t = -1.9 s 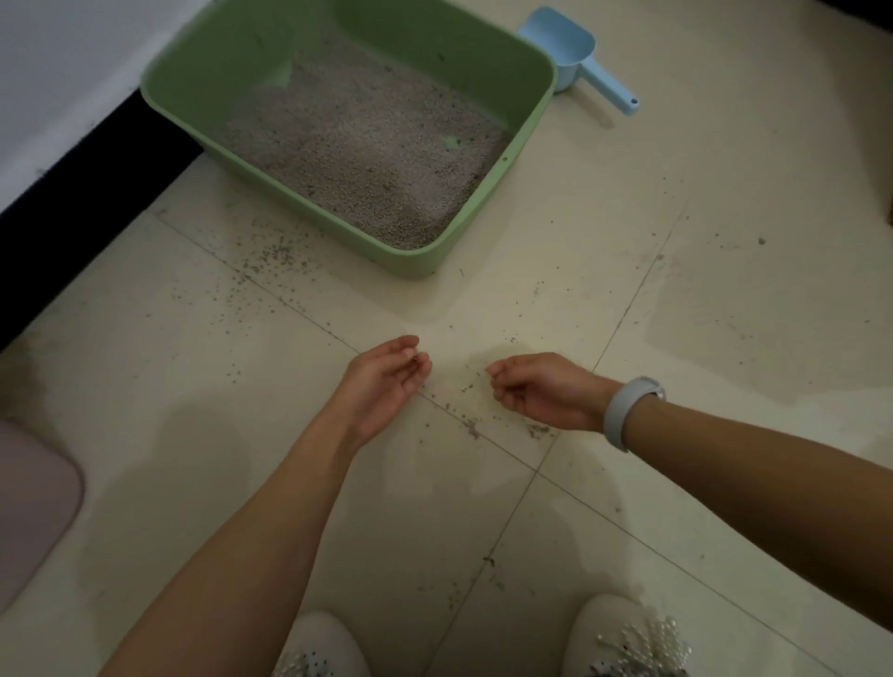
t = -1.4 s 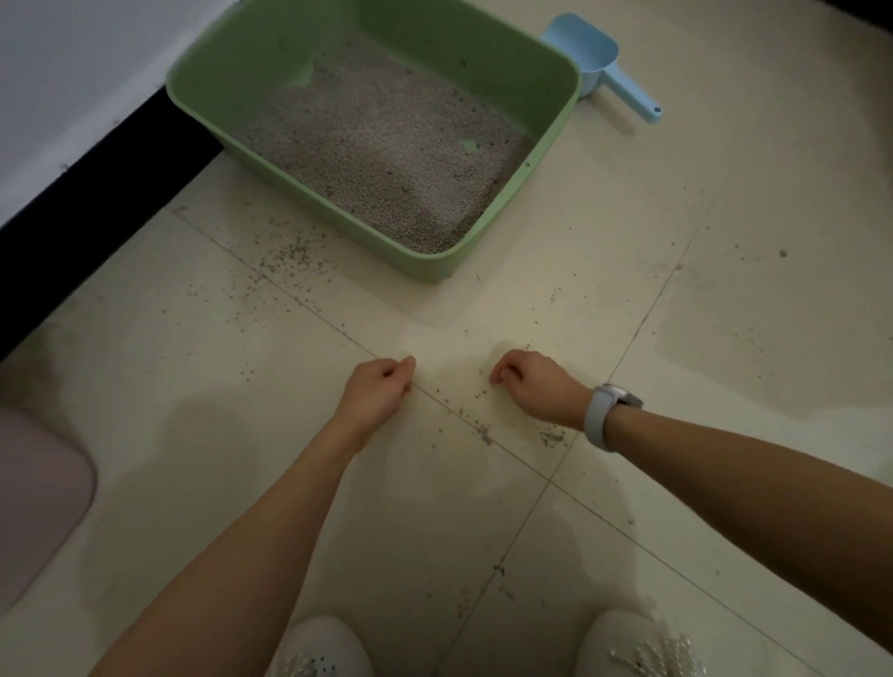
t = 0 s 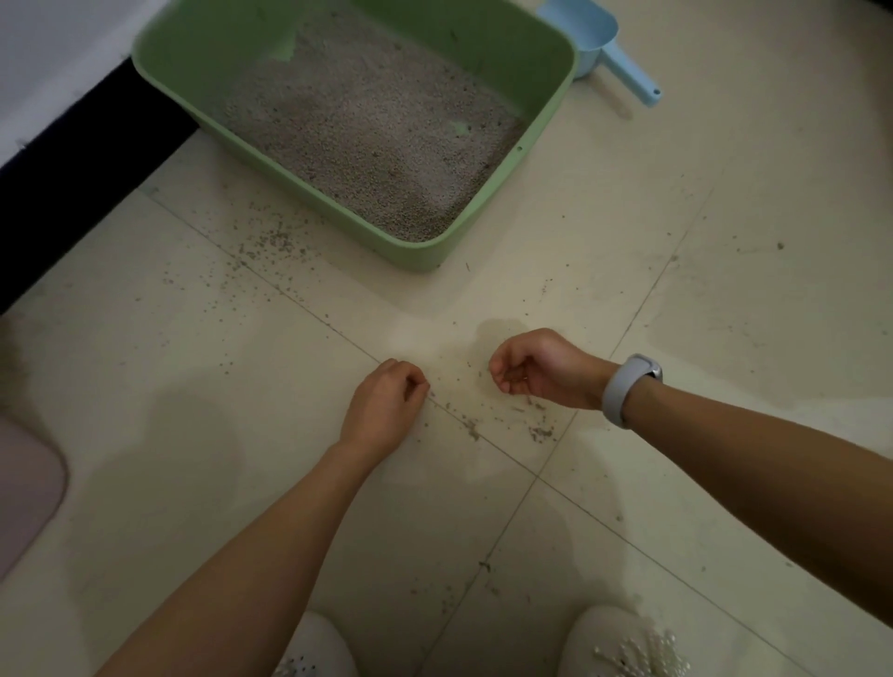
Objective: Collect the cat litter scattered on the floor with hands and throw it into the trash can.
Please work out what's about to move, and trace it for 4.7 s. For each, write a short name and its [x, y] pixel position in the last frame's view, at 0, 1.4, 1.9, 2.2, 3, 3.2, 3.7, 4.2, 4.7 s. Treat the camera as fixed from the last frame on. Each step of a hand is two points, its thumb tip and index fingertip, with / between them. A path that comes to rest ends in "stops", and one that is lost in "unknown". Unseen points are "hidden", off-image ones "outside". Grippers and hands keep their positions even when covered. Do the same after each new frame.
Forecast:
small pinch of grey cat litter: [508, 377] [445, 373] [433, 390] [433, 403] [437, 402] [454, 405] [479, 394] [502, 383] [543, 429]
left hand: [421, 378]/[422, 380] [421, 406]/[409, 393] [398, 413]/[399, 407] [400, 426]/[396, 416] [374, 391]/[379, 401] [352, 409]/[362, 398] [381, 421]/[382, 421] [404, 426]/[402, 423] [421, 374]/[427, 389]
right hand: [503, 362]/[492, 372] [440, 368]/[438, 375] [430, 385]/[431, 388] [431, 401]/[425, 411] [432, 393]/[432, 403] [465, 399]/[443, 407] [410, 436]/[416, 430] [512, 383]/[490, 386] [519, 431]/[558, 420]

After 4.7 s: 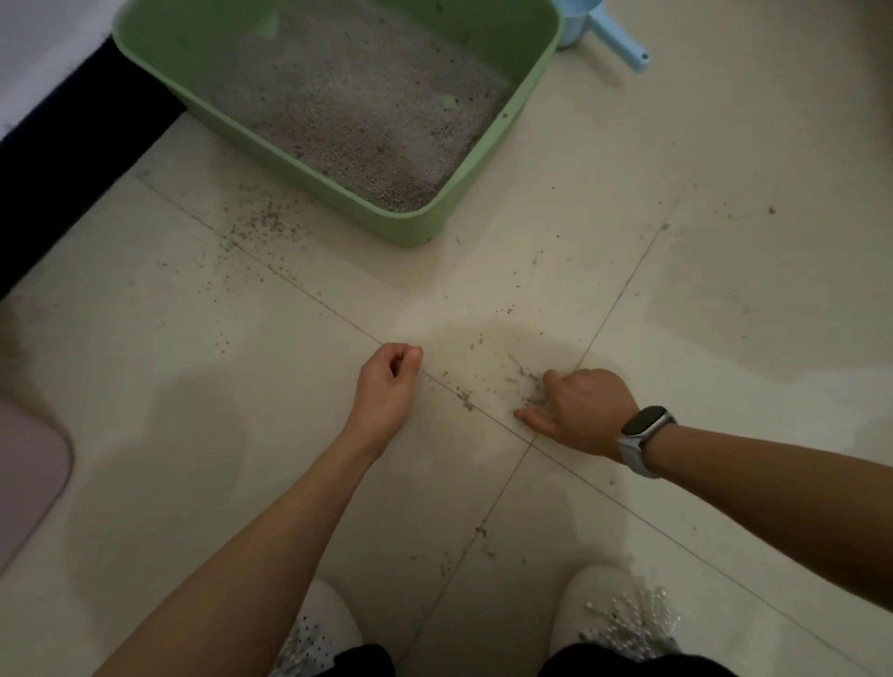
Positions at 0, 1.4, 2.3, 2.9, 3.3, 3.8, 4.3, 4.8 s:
small pinch of grey cat litter: [536, 398] [517, 335] [424, 382] [451, 347] [499, 336] [503, 329] [507, 322] [512, 315]
left hand: [415, 346]/[421, 361] [425, 338]/[428, 358] [364, 357]/[366, 365] [397, 364]/[398, 365] [439, 385]/[426, 364] [437, 383]/[431, 376] [433, 380]/[432, 384] [400, 308]/[400, 304]
right hand: [512, 399]/[551, 389] [496, 326]/[499, 344] [431, 403]/[455, 388] [442, 339]/[458, 366] [493, 328]/[487, 337] [467, 339]/[495, 347] [483, 340]/[482, 332] [496, 308]/[489, 299]

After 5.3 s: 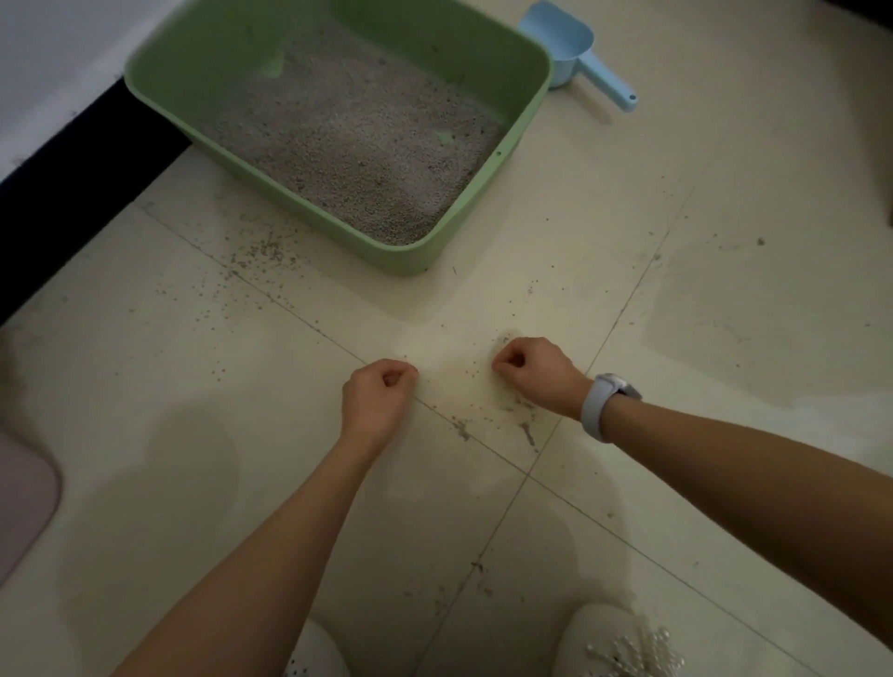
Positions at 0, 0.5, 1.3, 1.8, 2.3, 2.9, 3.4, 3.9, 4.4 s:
small pinch of grey cat litter: [500, 364] hidden hidden [473, 353] [460, 357] [445, 361] [464, 361] [482, 361] [487, 349]
left hand: [409, 368]/[414, 370] [431, 376]/[428, 378] [403, 350]/[395, 345] [384, 342]/[387, 344] [408, 353]/[399, 344] [389, 338]/[394, 345] [364, 364]/[371, 355] [424, 379]/[422, 376] [427, 365]/[424, 370]
right hand: [500, 359]/[496, 366] [474, 361]/[474, 364] [476, 353]/[481, 363] [475, 349]/[461, 353] [469, 361]/[469, 363] [449, 363]/[436, 361] [430, 399]/[435, 393] [473, 355]/[475, 372] [479, 339]/[486, 346]

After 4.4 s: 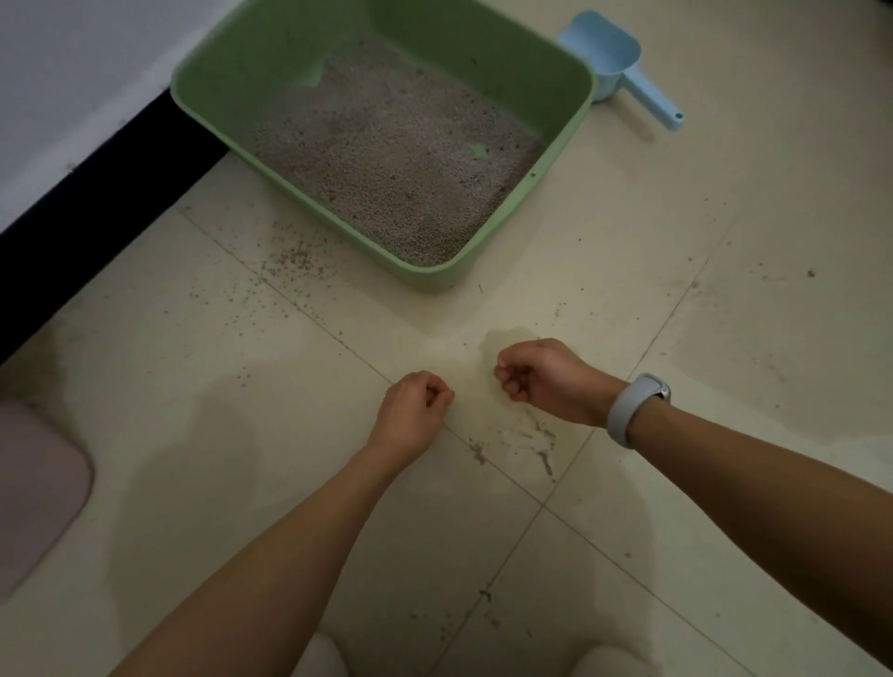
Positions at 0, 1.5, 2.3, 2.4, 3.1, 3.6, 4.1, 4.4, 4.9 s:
scattered grey cat litter granules: [289, 261] [289, 261] [294, 263] [287, 262] [253, 286] [244, 296] [256, 294] [294, 293] [292, 290]
left hand: [445, 382]/[442, 386] [107, 399]/[91, 326] [211, 331]/[152, 314] [205, 317]/[145, 298] [140, 300]/[91, 290] [137, 277]/[98, 271] [127, 275]/[89, 269] [132, 275]/[97, 272] [123, 273]/[91, 272]
right hand: [500, 361]/[507, 370] [269, 323]/[272, 310] [308, 294]/[348, 258] [290, 277]/[328, 236] [239, 262]/[234, 221] [196, 236]/[186, 204] [181, 215]/[176, 180] [182, 179]/[192, 137] [169, 196]/[163, 156]

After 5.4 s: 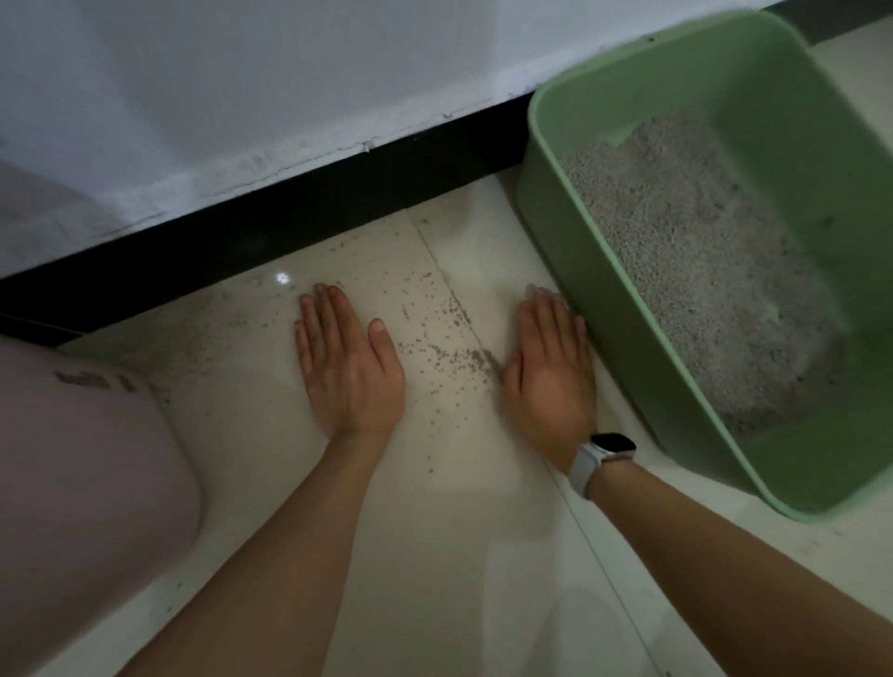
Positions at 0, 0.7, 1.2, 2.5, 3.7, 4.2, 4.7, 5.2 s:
scattered grey cat litter granules: [466, 360] [462, 364] [483, 369] [478, 363] [493, 370] [491, 365] [480, 359] [466, 348]
right hand: [517, 350]/[526, 303] [494, 352]/[510, 299] [553, 325]/[560, 270] [579, 338]/[585, 296] [628, 397]/[660, 359] [587, 327]/[614, 287] [510, 360]/[526, 308] [464, 401]/[481, 348]

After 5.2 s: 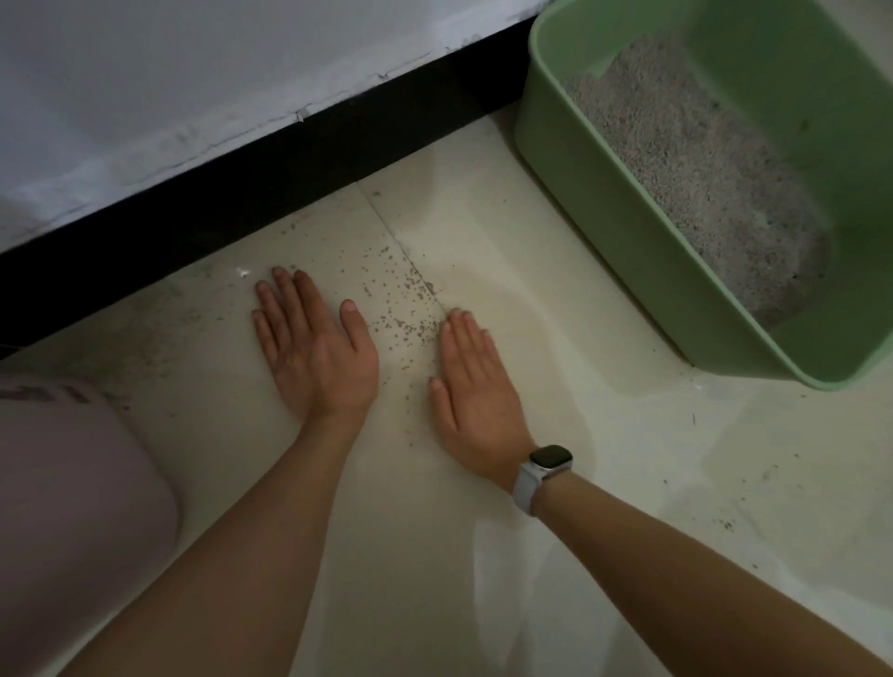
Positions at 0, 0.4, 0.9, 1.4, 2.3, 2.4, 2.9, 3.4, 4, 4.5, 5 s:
scattered grey cat litter granules: [426, 315] [451, 336] [453, 336] [414, 341] [419, 330] [424, 329] [426, 328] [430, 328] [432, 329] [442, 327] [441, 327]
left hand: [344, 302]/[288, 272] [347, 304]/[289, 273] [347, 301]/[294, 277] [334, 303]/[291, 273] [321, 286]/[268, 236] [320, 270]/[256, 228] [364, 253]/[344, 196] [417, 252]/[407, 202] [401, 282]/[396, 257] [414, 292]/[416, 284] [410, 340]/[410, 311]
right hand: [433, 371]/[446, 317] [482, 226]/[505, 180] [444, 188]/[458, 144] [395, 315]/[376, 284] [445, 350]/[449, 290] [449, 346]/[448, 289] [454, 342]/[446, 289] [455, 341]/[447, 290] [460, 339]/[445, 293] [468, 330]/[461, 282] [463, 338]/[456, 282]

